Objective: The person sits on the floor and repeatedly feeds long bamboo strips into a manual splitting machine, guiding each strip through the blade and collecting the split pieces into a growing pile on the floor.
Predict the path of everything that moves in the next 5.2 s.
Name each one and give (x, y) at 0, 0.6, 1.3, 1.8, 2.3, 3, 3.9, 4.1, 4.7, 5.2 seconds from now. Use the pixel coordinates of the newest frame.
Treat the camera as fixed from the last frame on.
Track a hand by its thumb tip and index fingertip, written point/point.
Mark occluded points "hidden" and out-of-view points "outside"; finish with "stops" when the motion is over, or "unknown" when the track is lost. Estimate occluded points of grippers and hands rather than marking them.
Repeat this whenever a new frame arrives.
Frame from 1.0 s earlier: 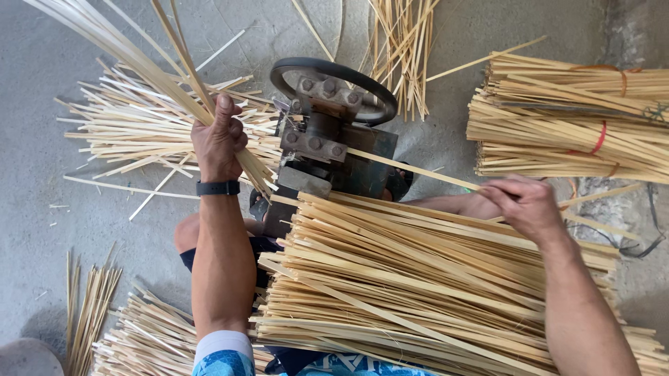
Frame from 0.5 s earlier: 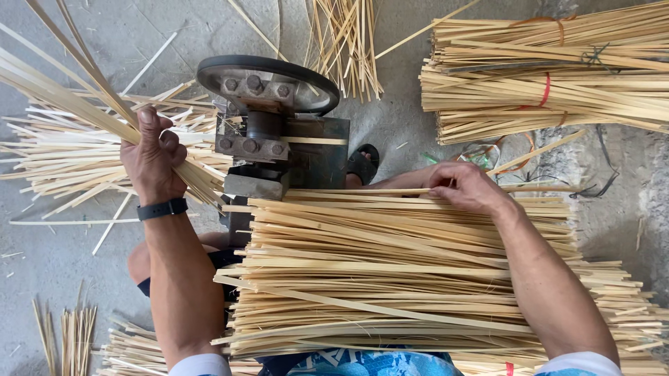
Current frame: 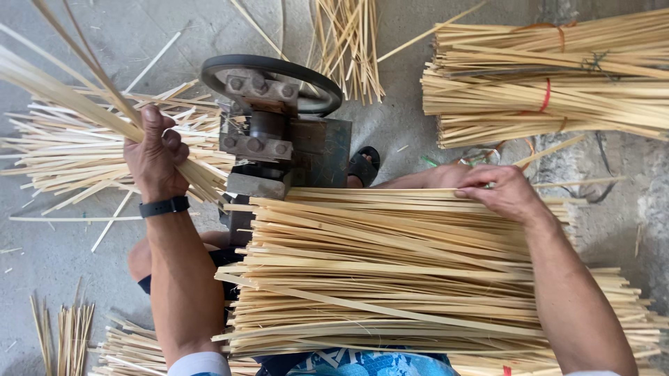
bunch of thin split bamboo strips: (92, 109) (83, 97) (130, 122) (77, 121) (230, 21) outside hidden hidden hidden hidden
flat bamboo strip: (470, 189) (425, 165) hidden hidden hidden hidden hidden hidden hidden hidden
pale bamboo strip: hidden hidden hidden hidden hidden hidden (140, 88) (119, 79) outside (460, 178)
left hand: (149, 109)/(156, 115) (158, 106)/(164, 108) (205, 128)/(189, 135) (137, 120)/(144, 126) (230, 143)/(216, 122) (103, 100)/(88, 97) (160, 94)/(170, 83) (151, 90)/(154, 75) outside (293, 233)/(291, 210)
right hand: (459, 194)/(459, 188) (429, 173)/(427, 163) (423, 198)/(425, 193) (430, 197)/(428, 190) (385, 184)/(378, 125) (474, 25)/(484, 36) (438, 178)/(444, 183) (442, 183)/(447, 189) (410, 184)/(416, 162) (477, 187)/(473, 183)

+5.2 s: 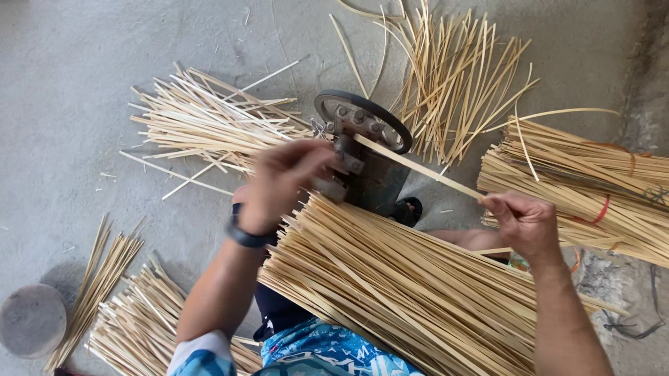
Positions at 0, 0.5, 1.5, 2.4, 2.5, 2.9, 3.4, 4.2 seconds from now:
pale bamboo strip: (465, 190) (408, 196) (219, 91) (238, 100) (238, 99) (234, 96) (249, 88) (236, 89)
flat bamboo strip: hidden hidden (454, 219) (381, 163) (381, 163) hidden hidden hidden
flat bamboo strip: hidden hidden hidden (469, 250) (478, 253) (509, 248) (411, 198) hidden
left hand: (323, 157)/(328, 146) (291, 124)/(288, 124) (252, 110)/(262, 109) (265, 119)/(265, 122) (265, 119)/(264, 121) (263, 118)/(263, 120) (276, 119)/(277, 120) (254, 99)/(262, 100)
right hand: (477, 201)/(475, 199) (427, 209)/(426, 208) (467, 236)/(465, 235) (424, 234)/(423, 231) (428, 231)/(427, 229) (468, 225)/(469, 224) (423, 214)/(427, 206) (477, 237)/(476, 234)

